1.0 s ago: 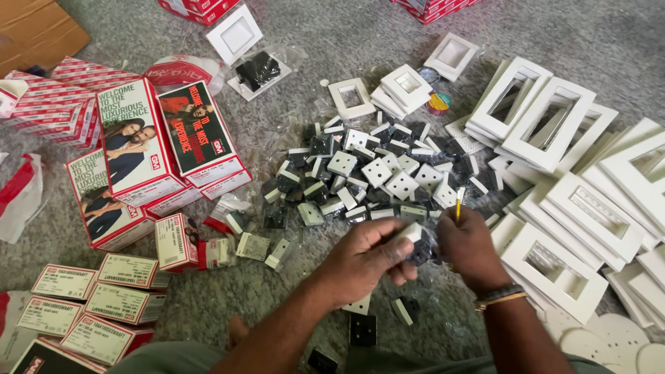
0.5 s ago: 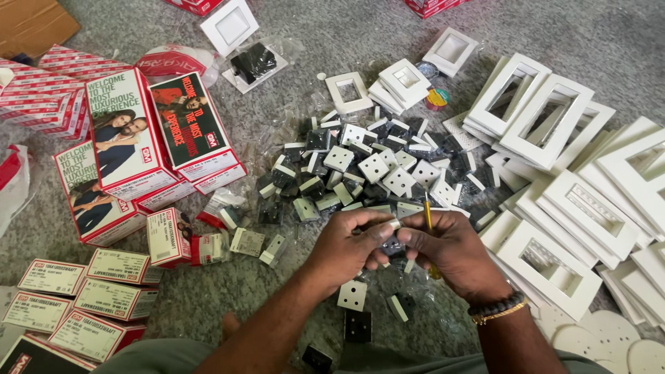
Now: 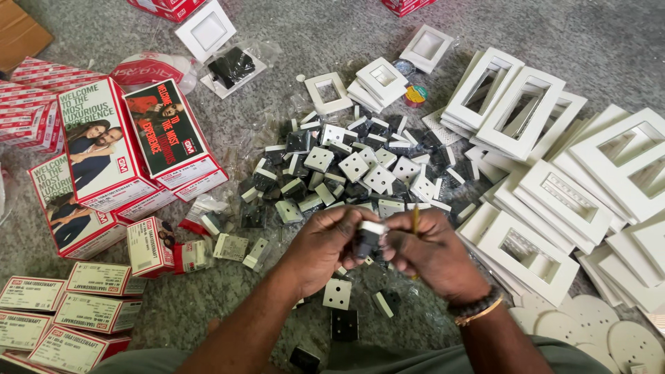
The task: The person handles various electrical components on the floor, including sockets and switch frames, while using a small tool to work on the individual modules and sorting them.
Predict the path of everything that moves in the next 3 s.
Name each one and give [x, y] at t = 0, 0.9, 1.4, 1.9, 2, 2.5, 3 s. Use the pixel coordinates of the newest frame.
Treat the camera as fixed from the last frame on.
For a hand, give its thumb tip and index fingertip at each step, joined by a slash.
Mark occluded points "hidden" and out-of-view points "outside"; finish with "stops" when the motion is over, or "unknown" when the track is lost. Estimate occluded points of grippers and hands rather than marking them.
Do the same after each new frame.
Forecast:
small yellow-handled tool: [416, 219] [426, 217] [442, 219] [411, 211] [402, 212] [374, 248] [340, 232]
black and white switch module: [368, 237] [338, 199] hidden hidden hidden hidden hidden
white socket module with black back: [391, 208] [391, 208] [391, 208] [392, 209] [386, 215] [312, 221] [327, 232]
left hand: [355, 214]/[377, 221] [327, 194]/[340, 201] [336, 226]/[322, 207] [344, 231]/[333, 220] [352, 229]/[342, 226] [309, 190]/[331, 194] [321, 214]/[322, 190]
right hand: [391, 234]/[383, 243] [419, 231]/[425, 247] [424, 231]/[432, 227] [396, 217]/[411, 195] [390, 219]/[401, 199] [371, 270]/[364, 231] [348, 257]/[339, 244]

